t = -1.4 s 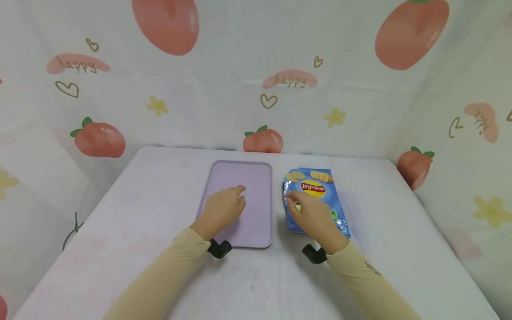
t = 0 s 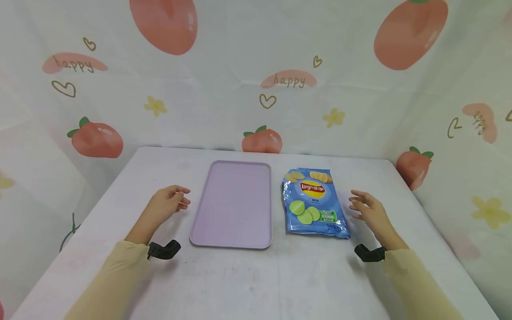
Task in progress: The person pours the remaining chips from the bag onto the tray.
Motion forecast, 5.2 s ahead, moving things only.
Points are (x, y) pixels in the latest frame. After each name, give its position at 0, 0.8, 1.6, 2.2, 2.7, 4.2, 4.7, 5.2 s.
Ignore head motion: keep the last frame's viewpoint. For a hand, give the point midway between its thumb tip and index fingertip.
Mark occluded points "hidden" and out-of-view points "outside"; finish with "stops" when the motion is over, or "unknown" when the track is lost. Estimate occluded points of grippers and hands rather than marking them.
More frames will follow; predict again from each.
left hand: (181, 193) (188, 197) (197, 196) stops
right hand: (352, 195) (341, 195) (335, 196) stops

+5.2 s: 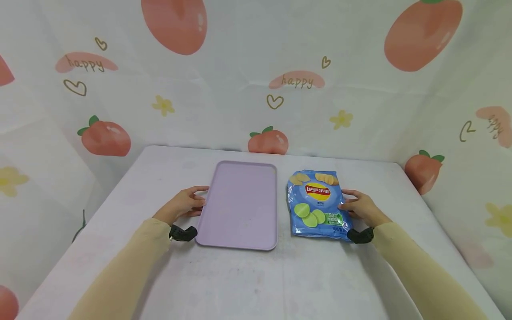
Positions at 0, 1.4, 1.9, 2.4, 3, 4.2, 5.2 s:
blue Lay's chip bag: (318, 204) (320, 201) (319, 202) (318, 201) (319, 201) (309, 191) (293, 188)
right hand: (341, 200) (340, 196) (339, 198) (339, 199) (340, 198) (331, 186) (313, 176)

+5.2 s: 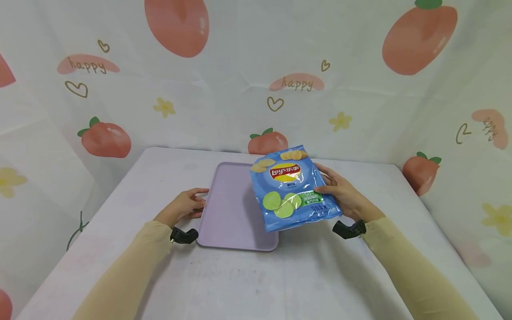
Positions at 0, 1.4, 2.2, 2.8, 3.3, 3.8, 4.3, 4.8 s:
blue Lay's chip bag: (293, 188) (284, 190) (283, 192) (281, 196) (279, 196) (278, 194) (277, 193) (274, 190)
right hand: (313, 177) (301, 173) (299, 175) (296, 178) (294, 180) (293, 175) (292, 182) (290, 178)

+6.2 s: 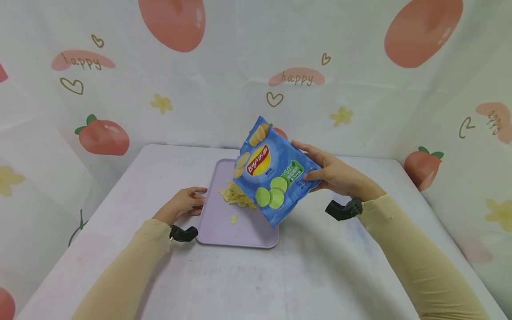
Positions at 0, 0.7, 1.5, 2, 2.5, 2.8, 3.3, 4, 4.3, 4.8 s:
blue Lay's chip bag: (274, 172) (276, 185) (279, 180) (292, 170) (310, 163) (319, 167) (325, 172) (317, 186) (315, 189) (314, 194)
right hand: (296, 161) (294, 170) (300, 165) (320, 160) (345, 159) (353, 167) (353, 176) (345, 188) (342, 193) (340, 199)

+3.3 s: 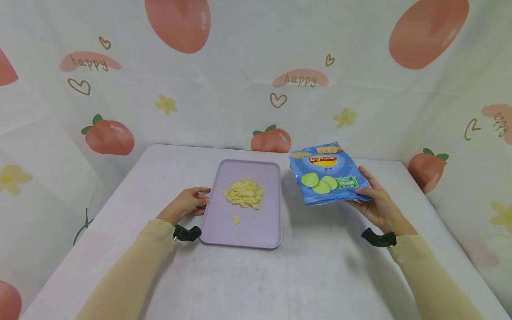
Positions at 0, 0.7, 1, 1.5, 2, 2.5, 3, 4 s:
blue Lay's chip bag: (328, 173) (320, 186) (318, 190) (317, 195) (317, 196) stops
right hand: (357, 177) (348, 189) (345, 195) (343, 200) (343, 204) (344, 212) (344, 214) (344, 216)

